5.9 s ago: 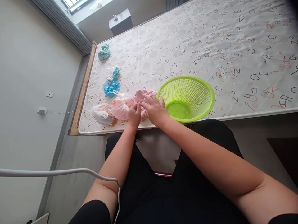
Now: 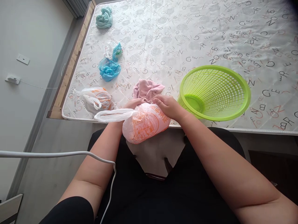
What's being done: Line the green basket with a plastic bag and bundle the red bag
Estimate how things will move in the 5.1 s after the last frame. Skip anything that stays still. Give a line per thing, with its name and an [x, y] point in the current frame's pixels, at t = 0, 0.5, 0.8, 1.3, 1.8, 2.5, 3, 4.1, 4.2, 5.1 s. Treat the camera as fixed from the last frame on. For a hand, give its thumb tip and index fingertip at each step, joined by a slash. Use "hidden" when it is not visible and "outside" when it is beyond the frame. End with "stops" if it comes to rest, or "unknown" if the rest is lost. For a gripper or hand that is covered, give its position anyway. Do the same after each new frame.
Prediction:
red bag bundle in translucent wrap: [146, 123] [146, 122] [146, 122] [120, 98] [117, 98] stops
white plastic bag with orange print: [96, 101] [96, 101] [96, 101] [96, 101] [93, 107] [144, 139] [152, 160] [142, 150] [146, 159] [138, 154]
right hand: [153, 98]/[153, 105] [154, 97]/[152, 103] [157, 94]/[152, 97] [162, 92]/[157, 92] [158, 99]/[156, 103] [158, 115]/[154, 108] [156, 134]/[154, 129] [161, 130]/[164, 126] [161, 132]/[164, 130] [166, 129]/[171, 131]

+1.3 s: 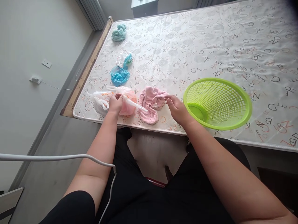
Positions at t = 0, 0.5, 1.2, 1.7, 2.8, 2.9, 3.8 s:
white plastic bag with orange print: [101, 102] [103, 107] [148, 138] [154, 161] [145, 151] [148, 160] [141, 153]
left hand: [122, 95]/[120, 95] [101, 108]/[95, 107] [134, 122]/[137, 117] [154, 143]/[156, 136] [137, 125]/[137, 122] [142, 131]/[143, 122] [124, 116]/[127, 121]
right hand: [166, 98]/[162, 99] [163, 105]/[160, 109] [161, 119]/[159, 113] [159, 138]/[157, 133] [163, 135]/[167, 131] [164, 137]/[166, 135] [168, 134]/[173, 136]

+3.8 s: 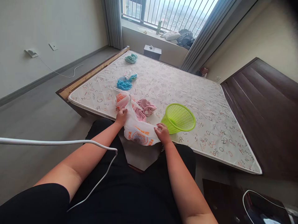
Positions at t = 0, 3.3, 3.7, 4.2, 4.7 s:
white plastic bag with orange print: [139, 129] [123, 101] [117, 87] [119, 95] [121, 95]
crumpled blue plastic bag: hidden [150, 138] [151, 117] [157, 114] [157, 114]
left hand: [127, 109]/[127, 114] [105, 103]/[105, 101] [105, 102]/[104, 100] [107, 100]/[106, 98] [108, 100]/[109, 98]
right hand: [155, 128]/[157, 130] [153, 135]/[152, 133] [154, 119]/[154, 117] [151, 122]/[152, 121] [152, 125]/[152, 124]

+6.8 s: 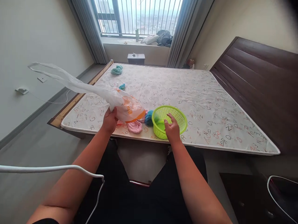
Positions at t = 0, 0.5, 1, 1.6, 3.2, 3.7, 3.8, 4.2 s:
green plastic basket: [169, 122] [183, 123] stops
white plastic bag with orange print: [126, 106] [174, 100] [168, 113] [169, 116] [170, 123] [165, 121] stops
left hand: [117, 106]/[116, 103] [160, 114]/[160, 111] unknown
right hand: [165, 120]/[167, 114] [183, 114]/[183, 115] [177, 124]/[178, 126] [178, 125]/[176, 124] [183, 127]/[188, 125] [178, 126]/[181, 123] [177, 127]/[179, 124] [179, 128]/[183, 124]

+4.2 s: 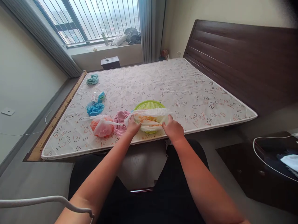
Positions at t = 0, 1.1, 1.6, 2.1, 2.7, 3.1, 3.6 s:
green plastic basket: [149, 116] [149, 116] [149, 127] [149, 125] [148, 124] [147, 121] [147, 120]
left hand: [140, 123]/[135, 115] [148, 130]/[150, 128] [138, 117]/[136, 112] [137, 113]/[136, 114] [136, 125]/[130, 121] [144, 130]/[138, 124] [130, 132]/[129, 128]
right hand: [163, 123]/[166, 118] [166, 120]/[164, 112] [161, 113]/[158, 112] [160, 109]/[157, 112] [166, 123]/[168, 119] [158, 127]/[159, 120] unknown

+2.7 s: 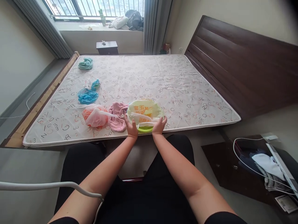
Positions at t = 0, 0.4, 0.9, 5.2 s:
green plastic basket: [145, 118] [141, 116] [140, 122] [140, 122]
left hand: [132, 118]/[126, 113] [139, 123]/[134, 117] [125, 124]/[124, 120] unknown
right hand: [161, 118]/[164, 115] [154, 122]/[155, 115] unknown

